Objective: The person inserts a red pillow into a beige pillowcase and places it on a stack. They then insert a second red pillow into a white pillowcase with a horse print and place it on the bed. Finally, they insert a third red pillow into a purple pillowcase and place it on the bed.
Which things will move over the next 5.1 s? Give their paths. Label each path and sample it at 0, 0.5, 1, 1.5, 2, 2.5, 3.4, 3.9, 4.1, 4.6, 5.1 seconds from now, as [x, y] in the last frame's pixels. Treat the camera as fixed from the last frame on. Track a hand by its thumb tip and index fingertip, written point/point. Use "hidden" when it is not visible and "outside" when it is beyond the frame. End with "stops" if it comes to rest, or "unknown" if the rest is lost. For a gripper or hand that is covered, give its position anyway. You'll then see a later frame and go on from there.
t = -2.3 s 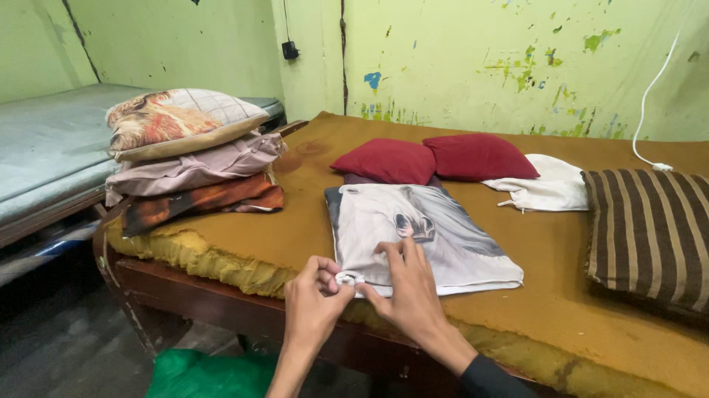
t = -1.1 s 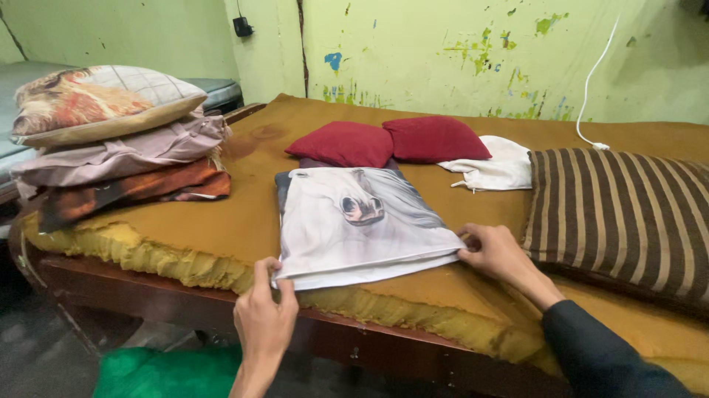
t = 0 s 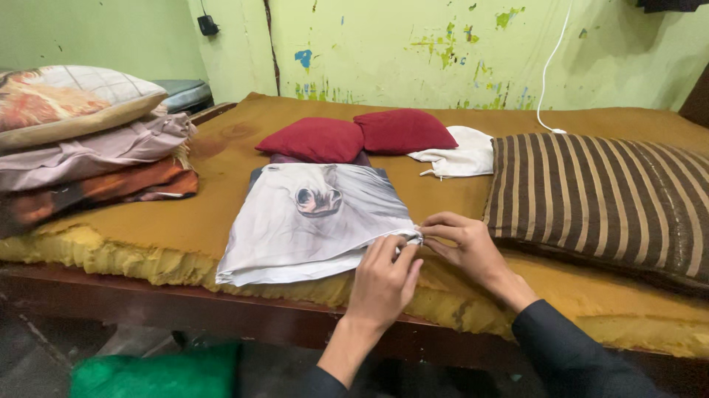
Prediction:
left hand: [418, 263]/[415, 246] [420, 256]/[421, 235] [414, 249]/[405, 253] [413, 250]/[402, 254] [422, 252]/[414, 253] [424, 259]/[412, 259] [419, 252]/[407, 254] [396, 249]/[399, 241] [394, 252]/[397, 244] [408, 252]/[391, 246] [398, 246]/[394, 245]
right hand: [426, 243]/[420, 230] [429, 249]/[424, 235] [424, 251]/[426, 241] [424, 252]/[427, 244] [425, 258]/[420, 244] [425, 262]/[420, 249] [427, 254]/[425, 240] [421, 258]/[417, 242] [427, 249]/[424, 237] [412, 253]/[410, 237] [412, 253]/[413, 238]

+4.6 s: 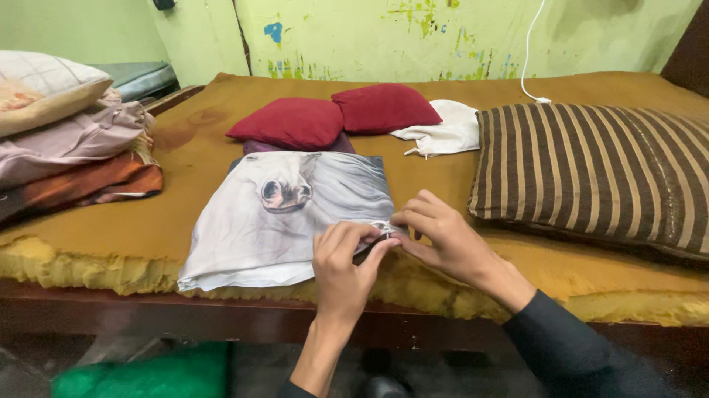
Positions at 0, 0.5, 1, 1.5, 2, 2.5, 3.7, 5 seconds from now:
left hand: [392, 241]/[374, 235] [382, 235]/[378, 233] [385, 237]/[375, 239] [376, 242]/[373, 243] [378, 241]/[378, 239] [391, 243]/[380, 258] [377, 245]/[374, 242] [306, 257]/[300, 258]
right hand: [398, 241]/[394, 224] [398, 241]/[398, 225] [395, 249]/[392, 233] [394, 244]/[394, 230] [402, 244]/[398, 228] [407, 255]/[398, 240] [400, 257]/[401, 234] [404, 244]/[404, 230]

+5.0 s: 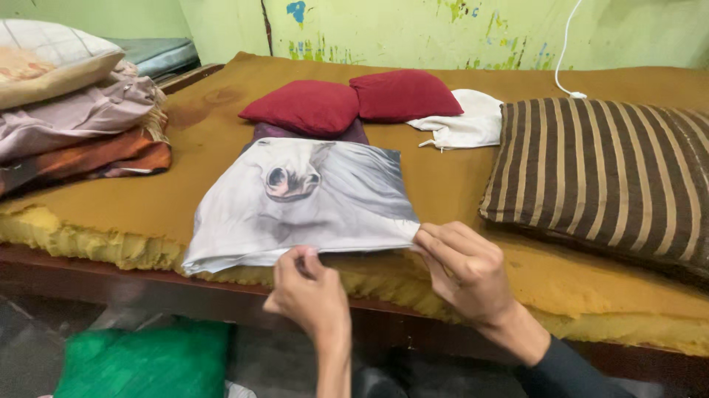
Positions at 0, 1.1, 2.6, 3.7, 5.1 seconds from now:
white horse-print pillowcase: [301, 201] [292, 208] [271, 68] [211, 99] [211, 99]
beige animal-print pillow: [47, 61] [47, 61] [47, 61] [63, 50] [194, 61]
red pillow: [301, 107] [301, 107] [301, 107] [301, 107] [320, 100]
left hand: [313, 248]/[307, 249] [192, 268]/[183, 272] [191, 23]/[192, 51] [14, 23]/outside [306, 114]/[314, 99]
right hand: [416, 245]/[417, 230] [340, 265]/[350, 260] [284, 9]/[296, 34] [111, 30]/[138, 52] [343, 111]/[341, 101]

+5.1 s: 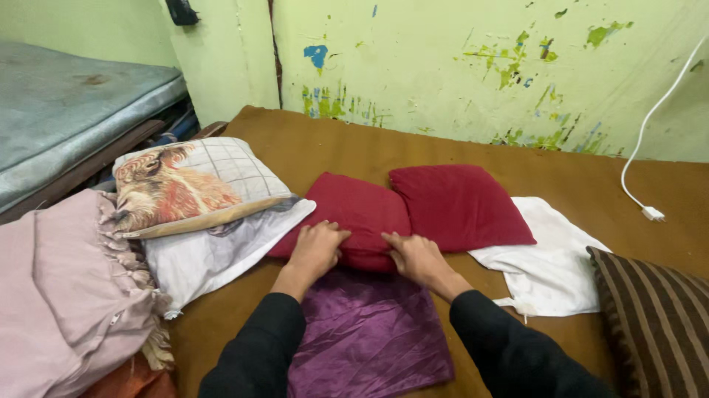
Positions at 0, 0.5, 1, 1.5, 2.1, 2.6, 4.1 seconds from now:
red pillow: [352, 218] [404, 214] outside outside outside stops
purple satin pillowcase: [366, 334] [366, 334] [366, 334] [366, 334] [366, 334] [357, 348] outside
left hand: [339, 254]/[349, 230] [382, 200]/[369, 175] [454, 341]/[451, 248] outside outside [302, 377]/[296, 366] outside
right hand: [390, 253]/[386, 233] [449, 173]/[451, 158] [633, 272]/[604, 207] outside outside [414, 371]/[415, 349] unknown

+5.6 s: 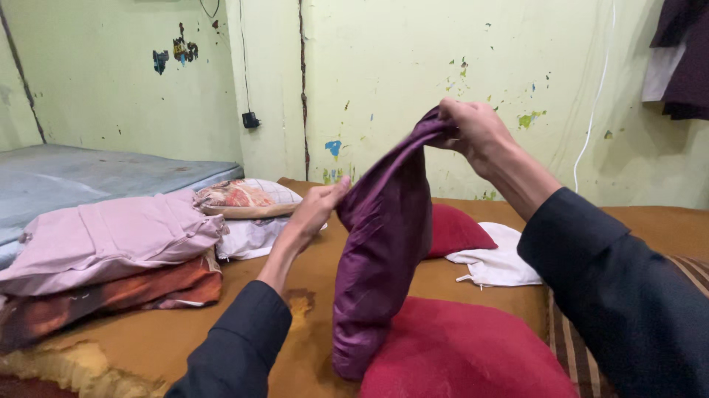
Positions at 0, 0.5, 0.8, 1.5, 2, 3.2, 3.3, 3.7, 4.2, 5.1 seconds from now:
red pillow: [465, 354] [465, 354] [465, 354] [465, 354] [465, 354] [452, 360] [456, 369] [447, 366] stops
purple satin pillowcase: [382, 243] [369, 234] [374, 237] [427, 181] [427, 270] [420, 263] [420, 263] [412, 266] [413, 260] [415, 267]
left hand: [348, 180]/[352, 204] [296, 159]/[295, 156] [327, 213]/[323, 215] [372, 199]/[371, 183] [372, 293]/[372, 281] [389, 298]/[370, 308] [375, 299]/[360, 299] [357, 308]/[368, 299] [362, 277]/[366, 276] [366, 306]/[368, 296]
right hand: [440, 111]/[437, 120] [446, 134]/[437, 146] [440, 139]/[432, 149] [500, 188]/[504, 183] [499, 299]/[512, 292] [472, 296]/[498, 290] [467, 309]/[496, 316] [448, 296]/[449, 292] [413, 305]/[417, 291] [474, 302]/[479, 280]

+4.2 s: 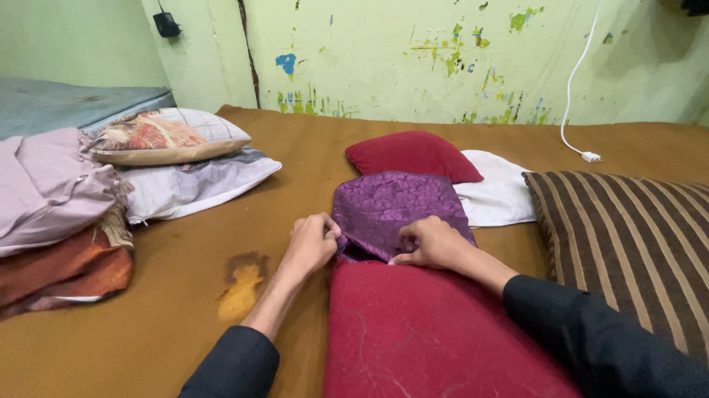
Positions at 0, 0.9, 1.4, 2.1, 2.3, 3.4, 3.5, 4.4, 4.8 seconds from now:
red pillow: [432, 334] [432, 334] [432, 334] [432, 334] [432, 334] [413, 360] [411, 360] [412, 366] [416, 381]
purple satin pillowcase: [397, 214] [400, 226] [402, 233] [404, 243] [408, 243] [380, 254] [356, 259] [355, 259] [358, 275]
left hand: [330, 232]/[335, 230] [335, 271]/[338, 258] [333, 276]/[342, 262] [340, 280]/[346, 268] [337, 278]/[342, 267] [346, 273]/[341, 248] [397, 273]/[395, 259] [414, 268]/[406, 255] [408, 266]/[406, 244]
right hand: [396, 264]/[400, 245] [471, 254]/[476, 226] [509, 263]/[485, 253] [523, 286]/[496, 266] [522, 296]/[495, 269] [445, 268]/[456, 265] [443, 261]/[452, 261] [452, 277]/[448, 256] [470, 301]/[463, 282]

